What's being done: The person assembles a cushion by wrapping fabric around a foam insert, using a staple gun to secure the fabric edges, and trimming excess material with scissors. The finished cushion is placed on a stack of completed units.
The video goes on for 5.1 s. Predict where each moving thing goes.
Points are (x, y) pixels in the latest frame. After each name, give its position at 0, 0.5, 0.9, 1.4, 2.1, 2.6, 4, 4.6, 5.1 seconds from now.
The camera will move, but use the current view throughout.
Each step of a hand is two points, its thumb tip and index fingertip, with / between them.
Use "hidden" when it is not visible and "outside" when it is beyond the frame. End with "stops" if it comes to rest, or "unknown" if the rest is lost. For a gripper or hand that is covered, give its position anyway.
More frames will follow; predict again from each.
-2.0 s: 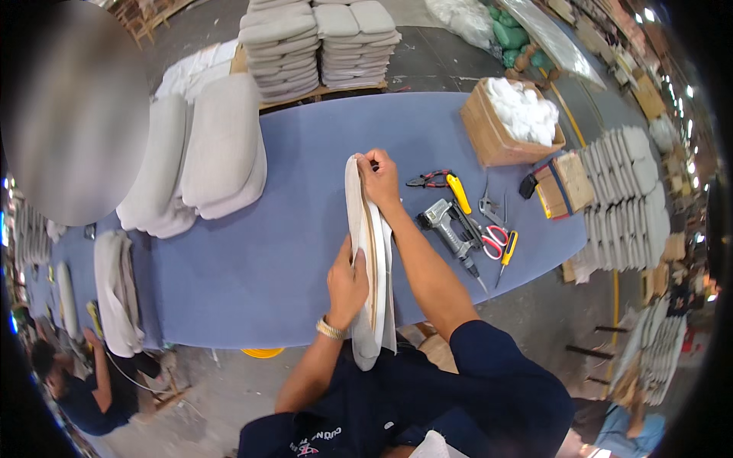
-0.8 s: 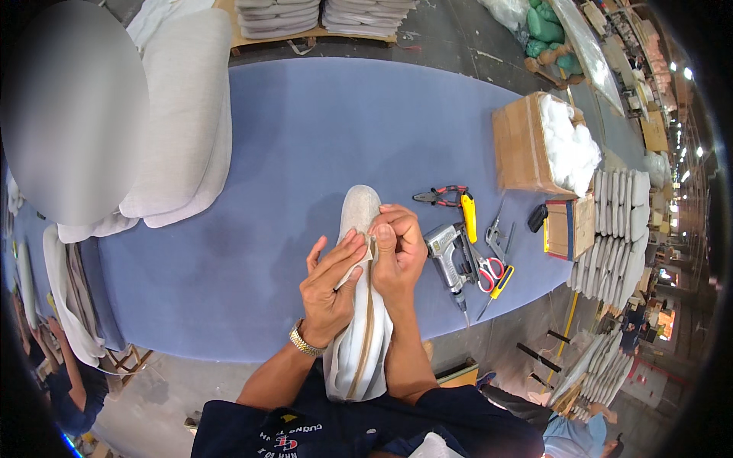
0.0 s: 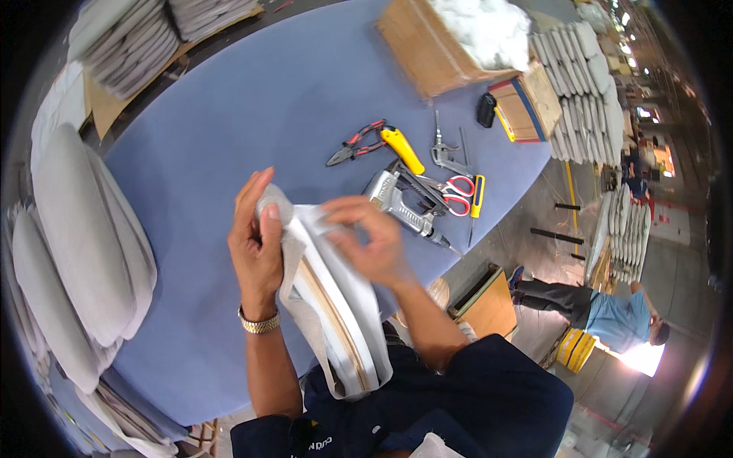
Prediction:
grey fabric-covered cushion: (326, 295) (325, 292) (326, 287) (320, 284) (327, 282) (333, 278) outside (261, 432) (280, 433)
silver pneumatic staple gun: (403, 200) (406, 183) (379, 215) (364, 221) (339, 209) (343, 197) (353, 310) stops
left hand: (272, 208)/(270, 176) (305, 219)/(281, 171) (314, 224)/(288, 168) (315, 227)/(289, 164) (292, 142)/(318, 166) (308, 141)/(312, 174) outside/(256, 457) outside outside
right hand: (329, 234)/(331, 223) (408, 210)/(409, 178) (378, 237)/(346, 182) (391, 244)/(323, 186) (390, 230)/(306, 177) (390, 218)/(305, 168) (332, 223)/(311, 173) (168, 338)/(191, 324) (251, 373)/(244, 365)

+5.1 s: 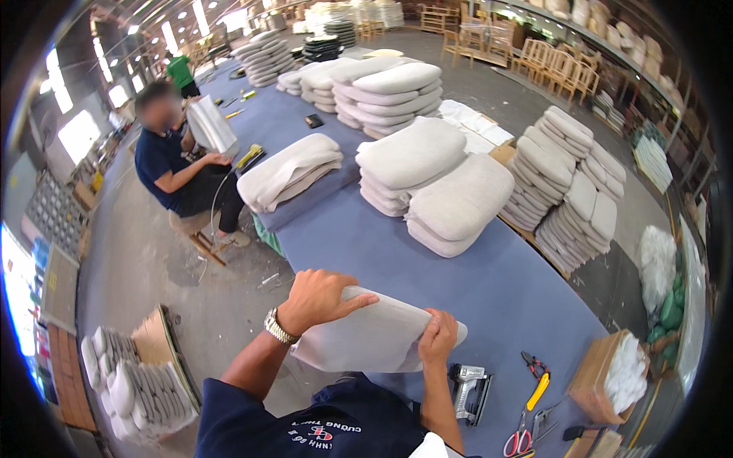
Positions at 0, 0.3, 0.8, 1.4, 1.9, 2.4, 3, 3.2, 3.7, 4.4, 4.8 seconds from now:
grey fabric-covered cushion: (376, 332) (374, 336) (372, 326) (410, 307) (355, 252) (351, 251) (371, 265) (384, 265) (434, 297) (456, 364) (459, 359)
left hand: (372, 301)/(353, 285) (358, 312)/(343, 300) (332, 272)/(327, 279) (404, 274)/(417, 252) (359, 189)/(382, 202) (353, 178)/(377, 198) (400, 186)/(416, 177) (391, 264)/(399, 222) (421, 279)/(423, 294) (473, 344)/(480, 319) (510, 334)/(526, 329)
right hand: (437, 317)/(426, 314) (467, 339)/(456, 335) (470, 348)/(458, 342) (476, 276)/(491, 261) (373, 262)/(391, 247) (353, 246)/(368, 240) (396, 235)/(396, 241) (415, 242)/(414, 247) (503, 283)/(497, 277) (518, 340)/(503, 340) (519, 337)/(505, 337)

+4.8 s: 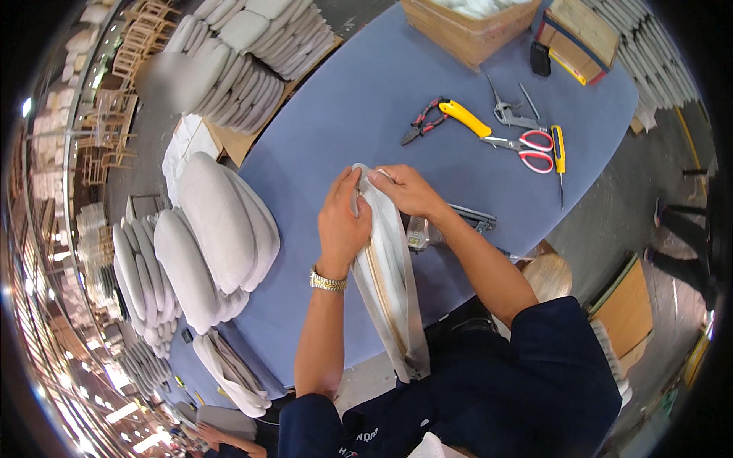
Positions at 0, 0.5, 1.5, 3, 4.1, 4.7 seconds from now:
grey fabric-covered cushion: (387, 273) (388, 262) (392, 259) (382, 258) (375, 245) (374, 241)
silver pneumatic staple gun: (449, 228) (449, 228) (449, 228) (449, 228) (431, 189) (413, 190)
left hand: (360, 197)/(357, 170) (363, 188)/(366, 171) (379, 182)/(384, 171) (371, 180)/(373, 163) (370, 196)/(362, 164) (379, 198)/(365, 158)
right hand: (370, 174)/(372, 189) (377, 174)/(382, 191) (376, 186)/(383, 192) (371, 235)/(381, 236) (418, 211)/(402, 165) (401, 211)/(376, 168)

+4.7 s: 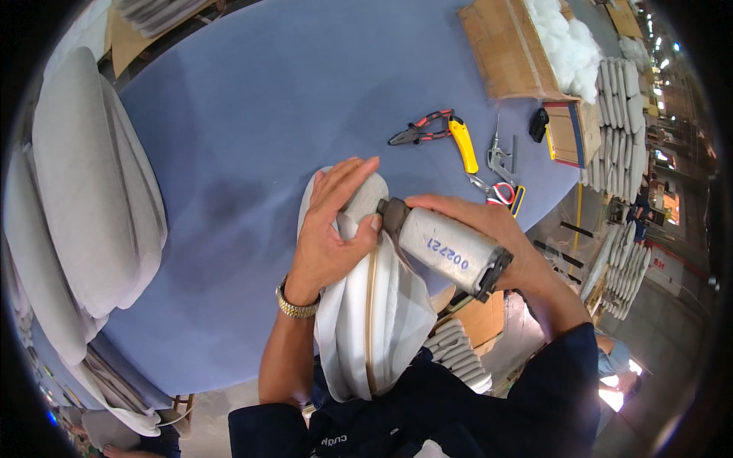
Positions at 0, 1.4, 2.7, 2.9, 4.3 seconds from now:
grey fabric-covered cushion: (366, 292) (373, 293) outside outside outside
silver pneumatic staple gun: (444, 245) (454, 204) (390, 264) stops
left hand: (373, 225)/(377, 164) (384, 138)/(382, 167) outside outside outside
right hand: (440, 279)/(414, 201) (449, 237)/(418, 179) outside outside outside

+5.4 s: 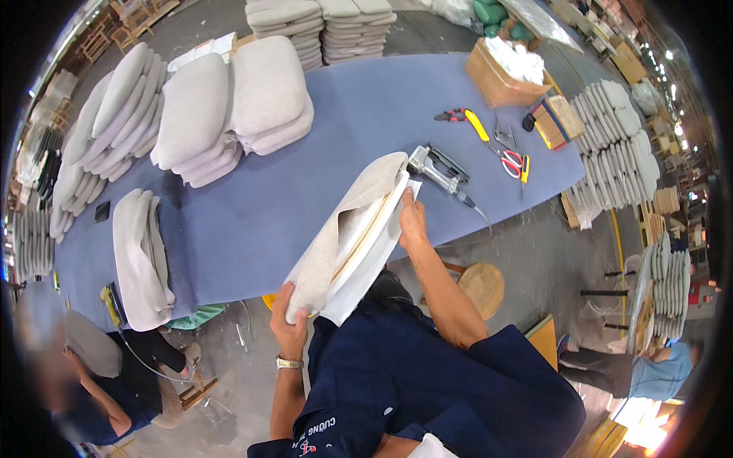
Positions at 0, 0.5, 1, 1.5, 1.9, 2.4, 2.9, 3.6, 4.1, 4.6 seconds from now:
grey fabric-covered cushion: (353, 240) (320, 214) (318, 232) (318, 226) (324, 218) (340, 204) (363, 189) (354, 167) (388, 136) (372, 125)
left hand: (304, 305)/(290, 286) (306, 243)/(262, 218) (261, 222)/(265, 213) (287, 230)/(292, 226) (270, 230)/(254, 203) (317, 258)/(282, 243) (351, 253)/(327, 246) (272, 219)/(288, 162) (348, 109)/(332, 84) (343, 134)/(315, 95)
right hand: (407, 184)/(394, 191) (342, 145)/(333, 162) (345, 173)/(335, 183) (329, 260)/(336, 187) (367, 252)/(353, 208) (372, 172)/(333, 170) (369, 183)/(343, 177) (375, 221)/(373, 211) (460, 157)/(459, 145) (492, 167)/(495, 162)

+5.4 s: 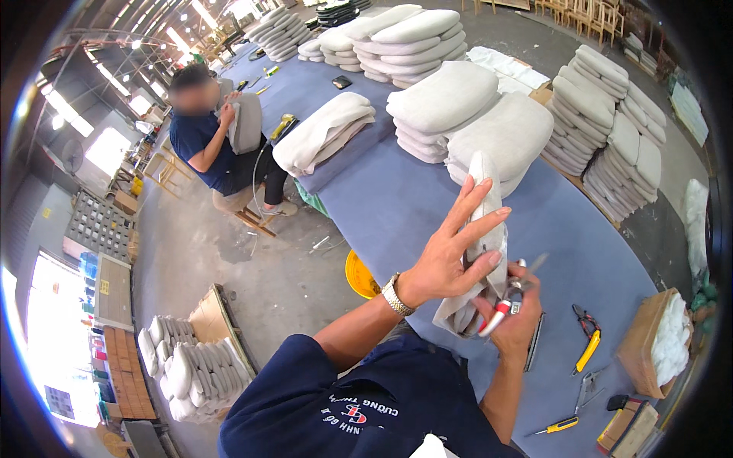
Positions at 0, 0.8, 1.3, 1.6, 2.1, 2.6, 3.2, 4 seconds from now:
grey fabric-covered cushion: (479, 250) (448, 308) (465, 317) (468, 320) (473, 325) stops
red and white handled scissors: (510, 300) (509, 300) (535, 308) (532, 325) (512, 340) stops
left hand: (493, 260)/(503, 211) (470, 277)/(471, 273) (485, 289)/(498, 276) (508, 290)/(516, 280) (509, 281)/(513, 276) (513, 289)/(519, 281) (508, 288)/(512, 286) (513, 287)/(513, 283)
right hand: (484, 294)/(516, 272) (504, 285)/(512, 277) (514, 298)/(520, 298) (513, 311)/(517, 310) (504, 330)/(478, 330) (509, 321)/(478, 321) (508, 318)/(480, 321) (503, 319)/(477, 326)

